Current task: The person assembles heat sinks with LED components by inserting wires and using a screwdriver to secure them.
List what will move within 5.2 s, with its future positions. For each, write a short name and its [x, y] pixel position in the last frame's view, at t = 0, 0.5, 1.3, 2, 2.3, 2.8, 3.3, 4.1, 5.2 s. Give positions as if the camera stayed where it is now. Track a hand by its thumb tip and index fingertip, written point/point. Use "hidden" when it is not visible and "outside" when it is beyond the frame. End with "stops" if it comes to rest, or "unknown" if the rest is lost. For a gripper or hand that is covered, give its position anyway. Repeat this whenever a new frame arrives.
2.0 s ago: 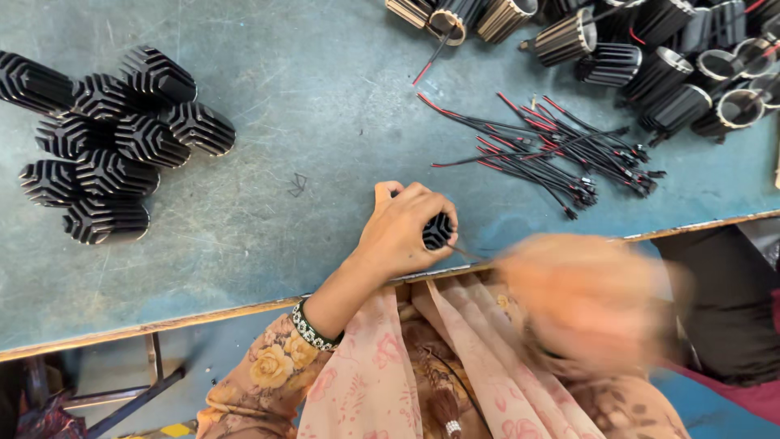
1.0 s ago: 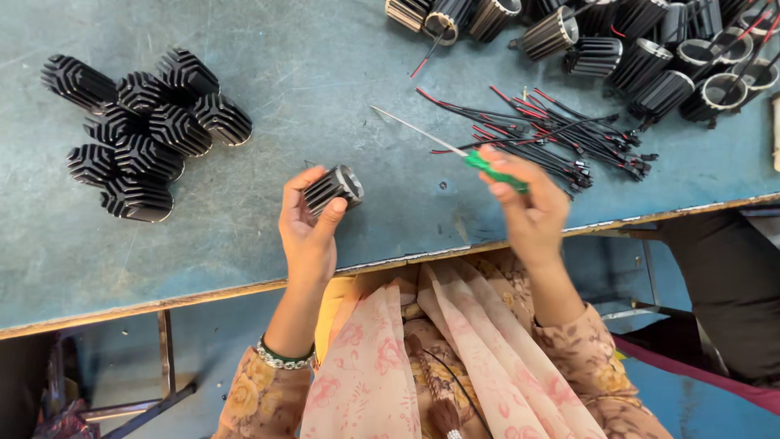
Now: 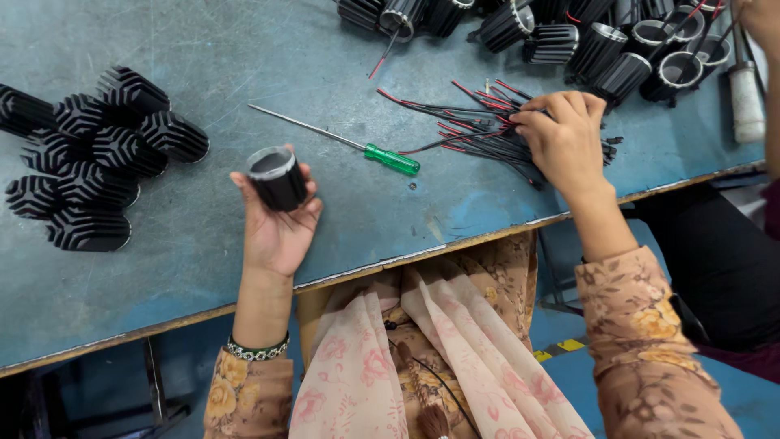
black finned heat sink: [278, 179] [295, 175] [304, 194] [343, 183] [345, 193] [351, 197] [356, 205] [361, 216] [366, 227]
black wire with red tip: hidden [490, 217] [395, 243] [416, 256] [413, 259] [414, 260] [412, 261] stops
left hand: [237, 178]/[293, 152] [257, 178]/[311, 154] [301, 186]/[318, 170] [314, 185]/[367, 182] [334, 197]/[367, 188] [318, 193]/[368, 198] [342, 215]/[369, 195] [355, 242]/[365, 202] [379, 258]/[367, 209]
right hand: [521, 130]/[520, 126] [480, 167]/[487, 166] [405, 253]/[399, 240] [431, 266]/[421, 251] [429, 270]/[418, 254] [431, 271]/[421, 255] [428, 272]/[418, 256] [427, 271]/[417, 258] [421, 268]/[416, 257]

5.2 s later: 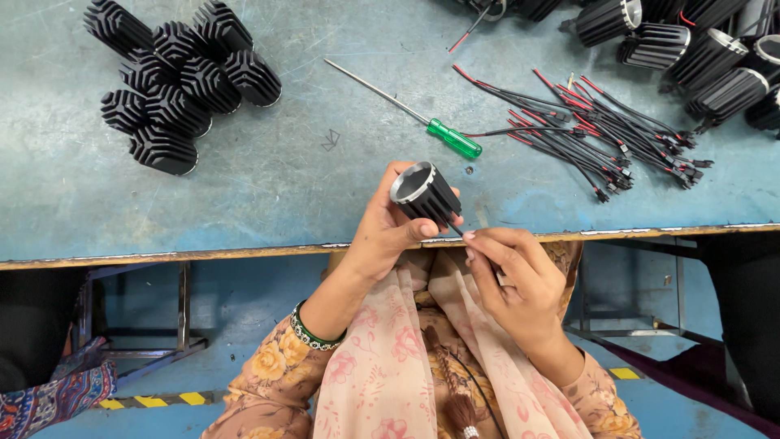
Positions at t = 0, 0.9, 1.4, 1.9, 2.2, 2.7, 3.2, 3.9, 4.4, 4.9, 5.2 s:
black finned heat sink: [425, 195] [434, 200] [427, 192] [419, 191] [425, 190] [430, 205] [473, 233] [777, 168] [763, 125] [749, 136] [749, 136]
black wire with red tip: [462, 234] [468, 230] [465, 226] [459, 237] [455, 233] [437, 210] [500, 237] outside outside outside outside
left hand: [434, 229]/[428, 178] [448, 235]/[435, 185] [442, 217]/[429, 174] [435, 214]/[427, 174] [439, 215]/[434, 177] [453, 233]/[442, 194] [471, 260]/[472, 208] [394, 187]/[390, 162] [404, 187]/[401, 163] stops
right hand: [474, 248]/[473, 235] [471, 239]/[491, 230] [471, 236]/[486, 211] [473, 254]/[476, 246] [469, 253]/[475, 251] [468, 250]/[467, 243] [490, 242]/[500, 227] outside [768, 114]/outside outside outside

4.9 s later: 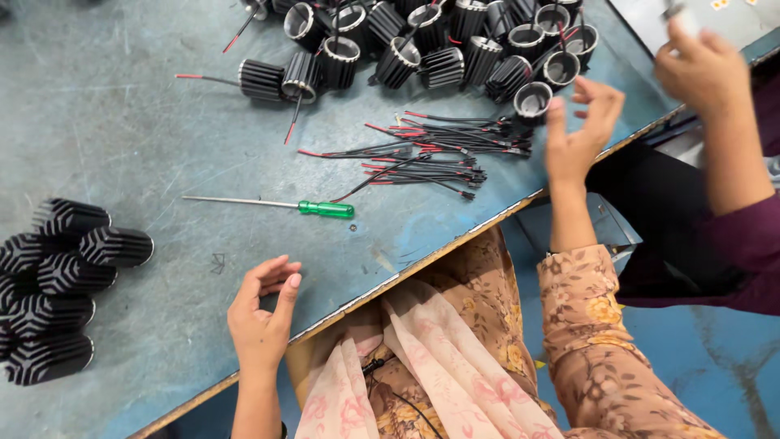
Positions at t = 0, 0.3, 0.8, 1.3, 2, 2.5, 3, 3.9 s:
green-handled screwdriver: [279, 204] [279, 204] [279, 204] [279, 204] [415, 167] [529, 216] [462, 241] [476, 249]
black finned heat sink: [117, 246] [117, 246] [117, 246] [118, 256] [244, 248] [306, 264] [326, 263] [328, 257]
left hand: [293, 277]/[283, 259] [293, 276]/[283, 259] [188, 294]/[176, 280] [151, 263]/[79, 235] [214, 266]/[250, 241] [326, 278]/[286, 237] [362, 286]/[292, 231] [347, 281]/[298, 239]
right hand: [551, 99]/[575, 82] [597, 78]/[595, 80] [433, 190]/[440, 187] [407, 207]/[409, 194] [479, 186]/[474, 184] [588, 207]/[559, 204] [624, 257]/[583, 247] [559, 254]/[587, 268]

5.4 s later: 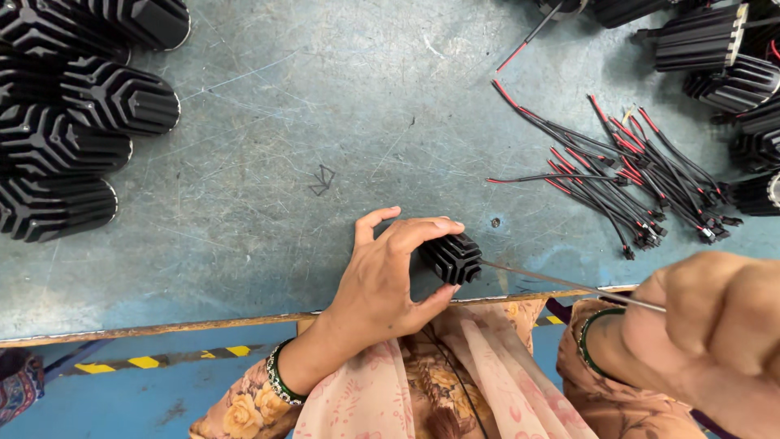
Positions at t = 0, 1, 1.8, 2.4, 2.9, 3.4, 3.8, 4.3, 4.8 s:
green-handled screwdriver: [628, 300] [564, 332] [578, 323] [557, 374] [564, 295] [531, 416] [587, 320] [562, 367] [537, 417]
black finned heat sink: [450, 255] [453, 268] [459, 256] [464, 257] [470, 256] [453, 258] [461, 263] [452, 256] [449, 276]
left hand: [455, 287]/[439, 231] [459, 290]/[443, 231] [487, 254]/[467, 213] [479, 263]/[476, 231] [483, 255]/[474, 237] [467, 271]/[472, 246] [468, 265]/[465, 249] [464, 281]/[457, 253] [456, 286]/[456, 266]
right hand: [741, 368]/[757, 375] outside/[744, 428] outside/[646, 318] outside outside/[703, 335] outside outside/[723, 408] outside outside

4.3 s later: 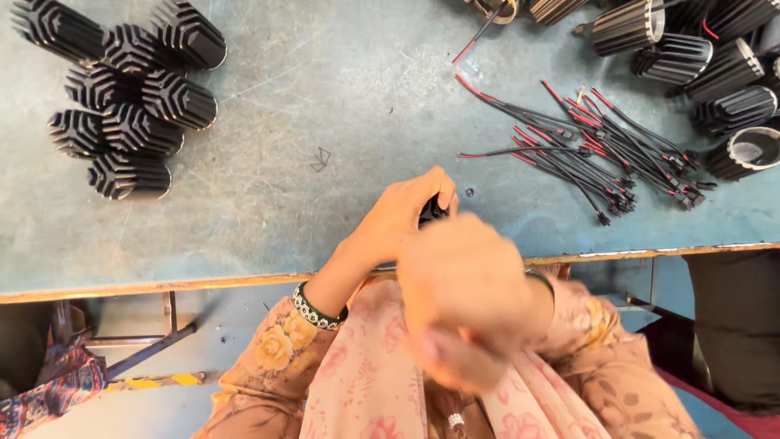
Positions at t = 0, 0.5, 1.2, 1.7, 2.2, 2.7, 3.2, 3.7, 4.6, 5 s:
green-handled screwdriver: [508, 266] [488, 304] [504, 278] [516, 259] [488, 287] [457, 318] [517, 252] [559, 277] [633, 320] [569, 313]
black finned heat sink: [433, 211] [433, 231] [433, 226] [434, 223] [433, 224] [428, 236] [435, 231] [427, 226] [413, 217] [413, 213]
left hand: [445, 234]/[435, 207] [441, 244]/[435, 218] [448, 217]/[441, 201] [442, 237]/[436, 208] [447, 232]/[446, 207] [434, 254]/[433, 222] [445, 242]/[436, 218] [447, 216]/[449, 213] [435, 249]/[437, 190] [433, 245]/[430, 189]
right hand: [422, 335]/[446, 328] [546, 436]/[546, 407] [390, 284]/[425, 281] [672, 348]/[617, 330] [548, 227]/[511, 233] outside/[480, 424] [685, 291]/[619, 288] [406, 278]/[411, 278] [766, 432]/[702, 412] [685, 388]/[661, 387]

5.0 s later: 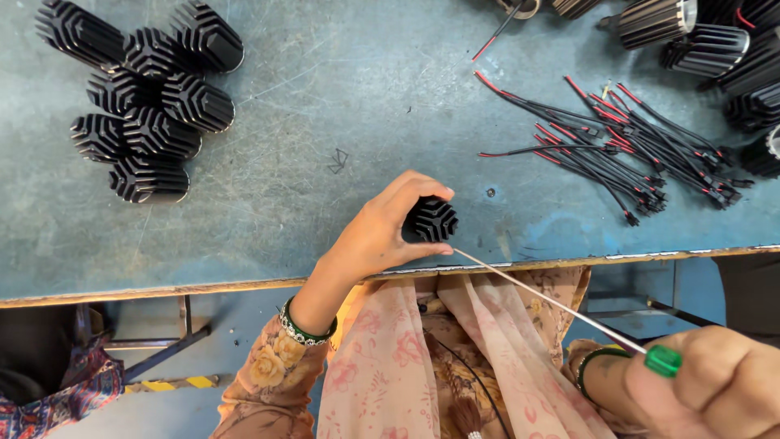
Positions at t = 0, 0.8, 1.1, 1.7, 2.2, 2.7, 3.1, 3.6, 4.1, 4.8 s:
green-handled screwdriver: [597, 326] [559, 308] [535, 298] [508, 362] [474, 378] [450, 321] [435, 282] [418, 241] [429, 215] [450, 165]
black finned heat sink: [429, 219] [429, 216] [426, 222] [427, 222] [428, 225] [428, 232] [415, 156] [419, 144] [417, 139] [413, 138]
left hand: [449, 252]/[446, 195] [444, 247]/[443, 198] [442, 255]/[445, 203] [443, 258]/[447, 203] [442, 263]/[446, 207] [449, 187]/[469, 193] [424, 93]/[444, 113] [436, 83]/[422, 119] [424, 74]/[451, 90] [438, 75]/[431, 109]
right hand: [732, 411]/[700, 407] [609, 384]/[678, 418] outside/[683, 407] outside/[610, 395] outside [516, 327]/[505, 332] [493, 142]/[497, 205] [403, 394]/[423, 350] outside/[476, 87] [575, 193]/[545, 215]

